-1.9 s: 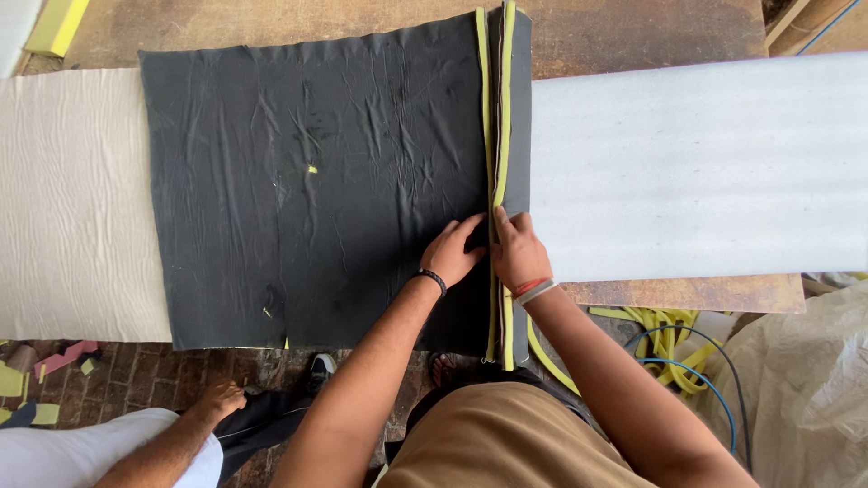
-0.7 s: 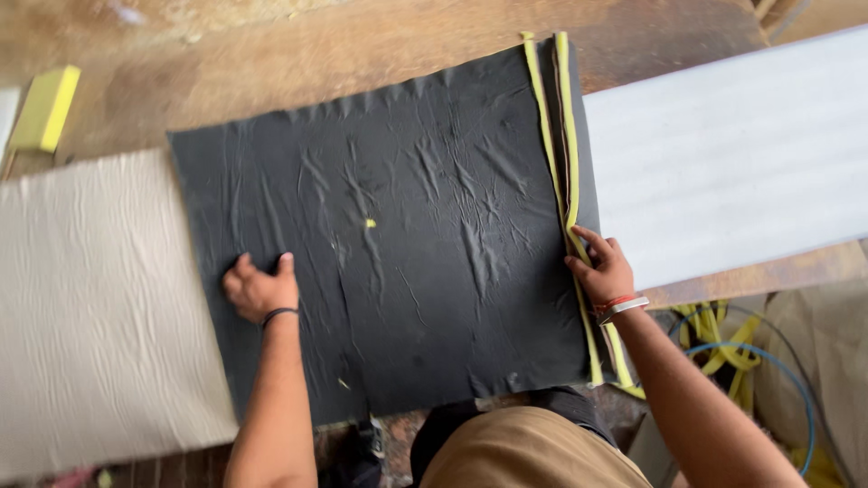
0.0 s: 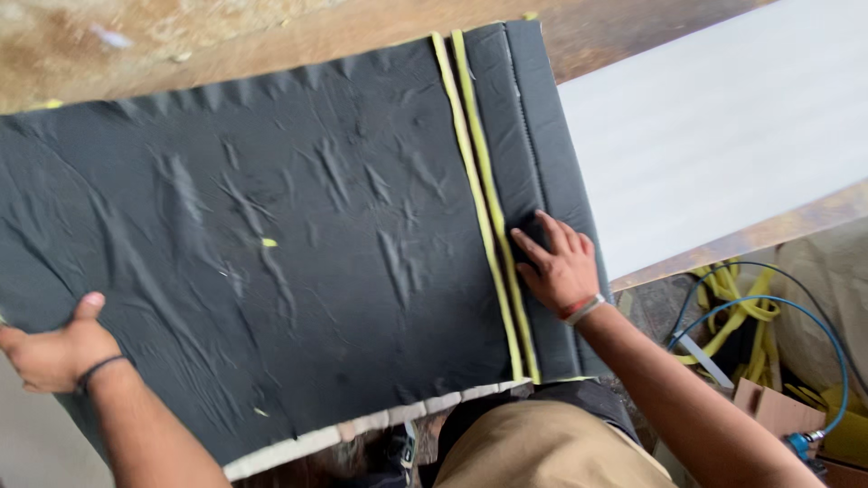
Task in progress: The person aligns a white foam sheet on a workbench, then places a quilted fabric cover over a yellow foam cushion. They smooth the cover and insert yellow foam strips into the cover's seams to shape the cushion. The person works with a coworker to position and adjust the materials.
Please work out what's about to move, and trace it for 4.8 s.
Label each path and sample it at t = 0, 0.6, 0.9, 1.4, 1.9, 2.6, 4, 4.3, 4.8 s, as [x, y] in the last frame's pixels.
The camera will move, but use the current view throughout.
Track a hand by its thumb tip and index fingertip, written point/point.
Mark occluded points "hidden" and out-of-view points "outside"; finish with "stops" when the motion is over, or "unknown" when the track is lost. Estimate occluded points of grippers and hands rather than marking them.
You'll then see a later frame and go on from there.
black quilted fabric cover: [312, 237] [335, 249] stops
long yellow foam strip: [513, 285] [483, 293] [483, 293] [483, 293] [483, 293] [483, 293] [483, 293] [483, 293] [476, 276]
short yellow foam strip: [469, 95] [430, 115] stops
thin yellow foam strip: [483, 210] [448, 205] stops
left hand: [105, 295]/[27, 326] [462, 269]/[451, 230] [470, 268]/[459, 231] [451, 253]/[454, 226] [472, 213]/[469, 211] [455, 200]/[458, 201] [456, 250]/[436, 221] [432, 193]/[428, 183] [460, 203]/[466, 209]
right hand: [527, 267]/[522, 230] [490, 277]/[477, 244] [485, 277]/[474, 245] [481, 277]/[468, 249] [477, 277]/[466, 253] [479, 276]/[462, 257] [482, 247]/[471, 246] [497, 243]/[482, 235] [466, 218]/[479, 209]

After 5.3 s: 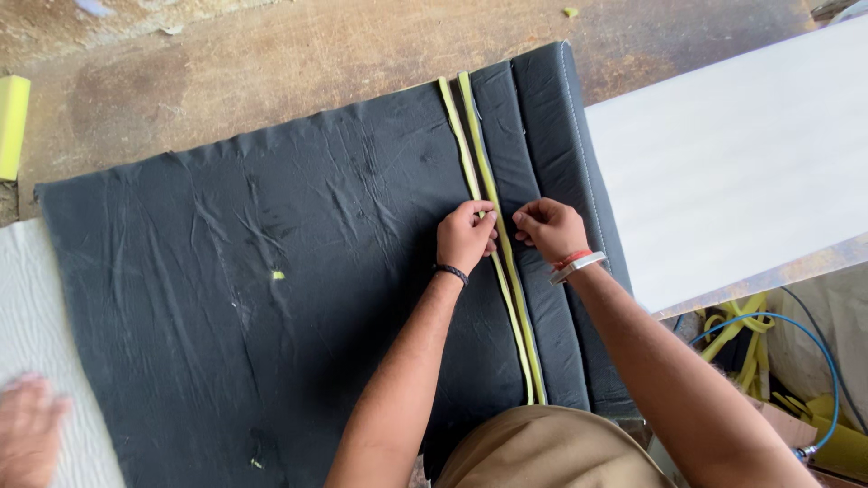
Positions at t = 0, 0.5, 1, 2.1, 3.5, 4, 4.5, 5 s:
black quilted fabric cover: [355, 278] [355, 278] [355, 278] [357, 271] [363, 271] [360, 273] [365, 259] [365, 271]
short yellow foam strip: [476, 133] [476, 133] [477, 128] [461, 101] [464, 122] [476, 178] [462, 174] [491, 234]
left hand: [495, 211]/[494, 206] [494, 192]/[485, 179] [476, 86]/[461, 80] [463, 117]/[456, 116] [463, 142]/[449, 143] [472, 195]/[462, 196] [461, 173]/[453, 176] [469, 247]/[471, 243]
right hand: [516, 214]/[518, 217] [529, 214]/[527, 218] [525, 222]/[521, 225] [444, 78]/[452, 101] [441, 86]/[449, 100] [436, 95]/[447, 102] [471, 161]/[468, 133] [467, 169]/[462, 150]

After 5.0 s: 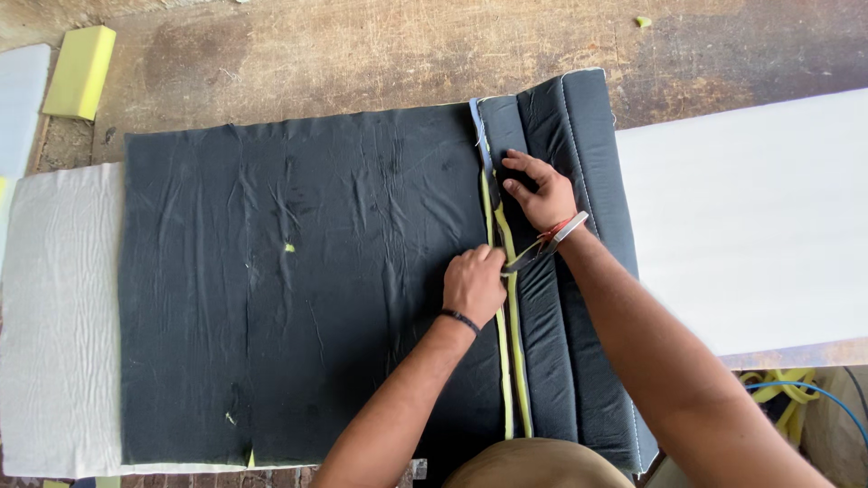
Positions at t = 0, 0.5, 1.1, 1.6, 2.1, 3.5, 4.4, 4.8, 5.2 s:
long yellow foam strip: [517, 332] [517, 332] [528, 327] [531, 327] [537, 332] [533, 348] stops
short yellow foam strip: [513, 266] [322, 138] hidden hidden hidden hidden hidden hidden hidden
left hand: [493, 266]/[496, 262] [410, 190]/[393, 179] [529, 168]/[510, 163] [531, 162]/[513, 164] [530, 161]/[513, 165] [532, 207]/[510, 165] [534, 216]/[518, 170] stops
right hand: [508, 185]/[506, 164] [503, 219]/[508, 206] [518, 211]/[521, 206] [528, 217]/[535, 212] [530, 234]/[540, 233] [527, 274]/[537, 273] [530, 246]/[543, 244] [533, 262]/[549, 266] [533, 239]/[546, 250]

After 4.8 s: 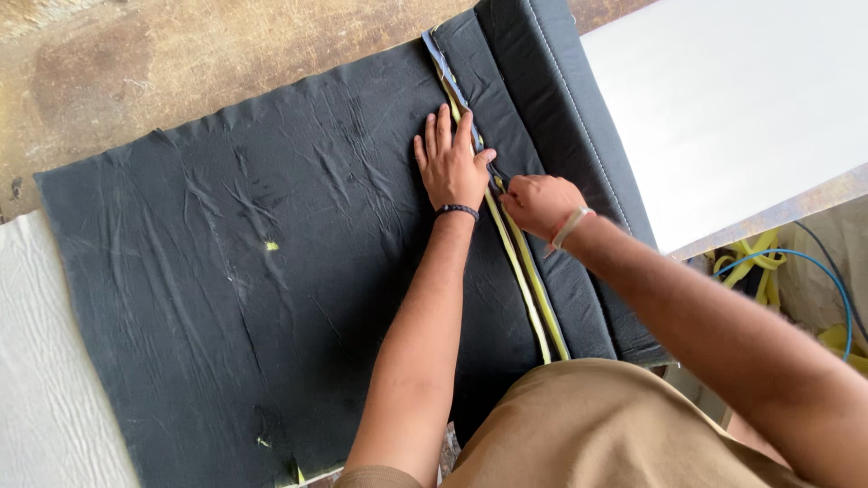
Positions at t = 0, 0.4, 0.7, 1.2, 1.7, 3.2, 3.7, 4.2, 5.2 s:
long yellow foam strip: [533, 278] [533, 282] [532, 278] [534, 276] [537, 274] [534, 278] [531, 288] [539, 302] [501, 283]
small yellow foam scrap: hidden hidden hidden [503, 199] [518, 198] [521, 198] [536, 208] [530, 229] [530, 229]
left hand: [491, 152]/[465, 113] [489, 150]/[468, 116] [489, 149]/[469, 116] [491, 151]/[472, 120] [492, 149]/[474, 118] [494, 156]/[470, 119] [514, 198]/[494, 143] [515, 194]/[495, 140] [494, 220]/[482, 176]
right hand: [502, 200]/[519, 200] [496, 178]/[511, 187] [504, 204]/[517, 208] [507, 209]/[512, 197] [516, 221]/[533, 214] [520, 241]/[534, 243] [509, 242]/[531, 248] [525, 281]/[540, 274] [497, 282]/[500, 268]

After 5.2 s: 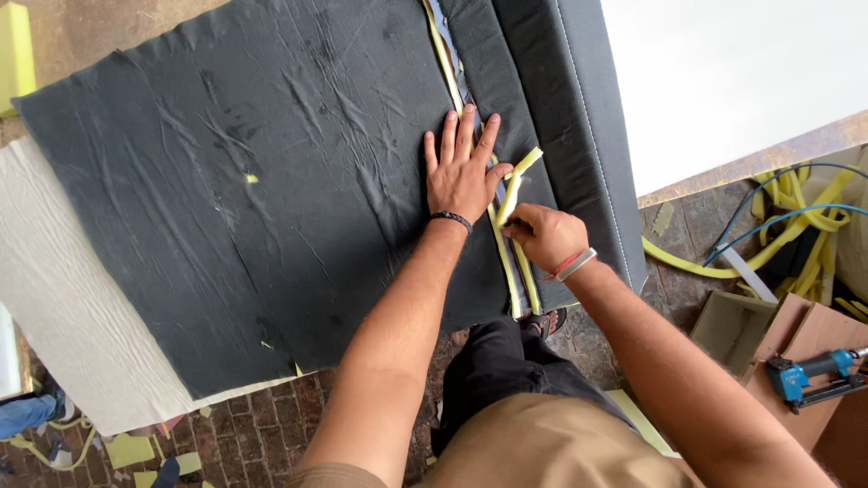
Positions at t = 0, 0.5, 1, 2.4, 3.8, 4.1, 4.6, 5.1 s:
long yellow foam strip: [511, 233] [507, 236] [508, 237] [506, 227] [519, 254] [513, 257] [536, 286] [535, 294]
left hand: [509, 165]/[496, 114] [501, 160]/[492, 111] [503, 162]/[493, 112] [506, 162]/[494, 112] [504, 170]/[491, 111] [505, 194]/[486, 127] stops
right hand: [506, 232]/[512, 218] [507, 238]/[512, 226] [512, 251]/[517, 241] [526, 278]/[526, 256] [552, 307]/[552, 292] [523, 268]/[521, 253] [533, 320]/[531, 313] [529, 290]/[527, 266]

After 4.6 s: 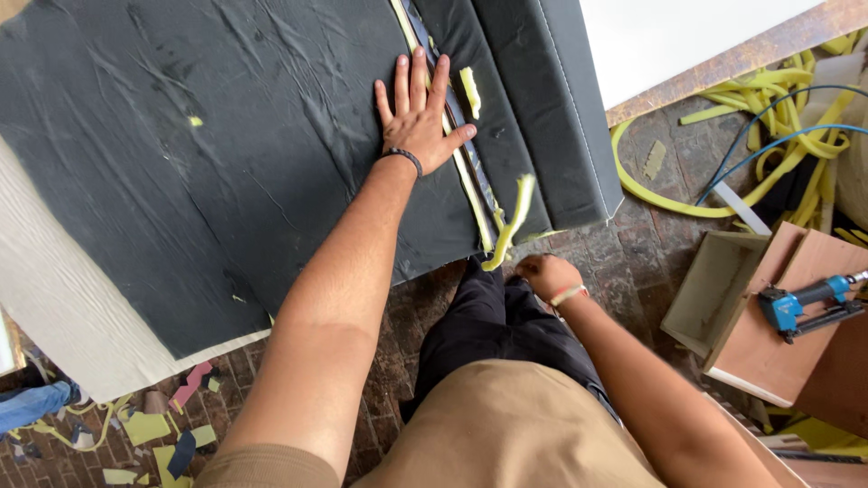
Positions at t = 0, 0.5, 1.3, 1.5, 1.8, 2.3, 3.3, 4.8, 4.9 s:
black quilted fabric cover: [282, 115] [282, 115] [282, 115] [282, 115] [282, 115] [282, 115] [283, 105] [268, 63] [264, 61]
long yellow foam strip: [513, 230] [505, 233] [500, 226] [491, 234] [491, 242] [531, 269] hidden hidden hidden
thin yellow foam strip: [446, 122] [446, 122] [446, 122] [446, 122] [446, 122] [446, 122] [446, 122] outside outside
left hand: [470, 133]/[441, 56] [469, 128]/[441, 54] [469, 128]/[442, 52] [469, 128]/[441, 52] [470, 129]/[442, 52] [471, 122]/[440, 43] [448, 97]/[434, 53] outside outside
right hand: [510, 265]/[509, 260] [499, 230]/[495, 204] [497, 218]/[495, 200] [489, 206]/[494, 204] [495, 215]/[501, 213] [537, 278]/[543, 276] [512, 166]/[524, 171] outside outside

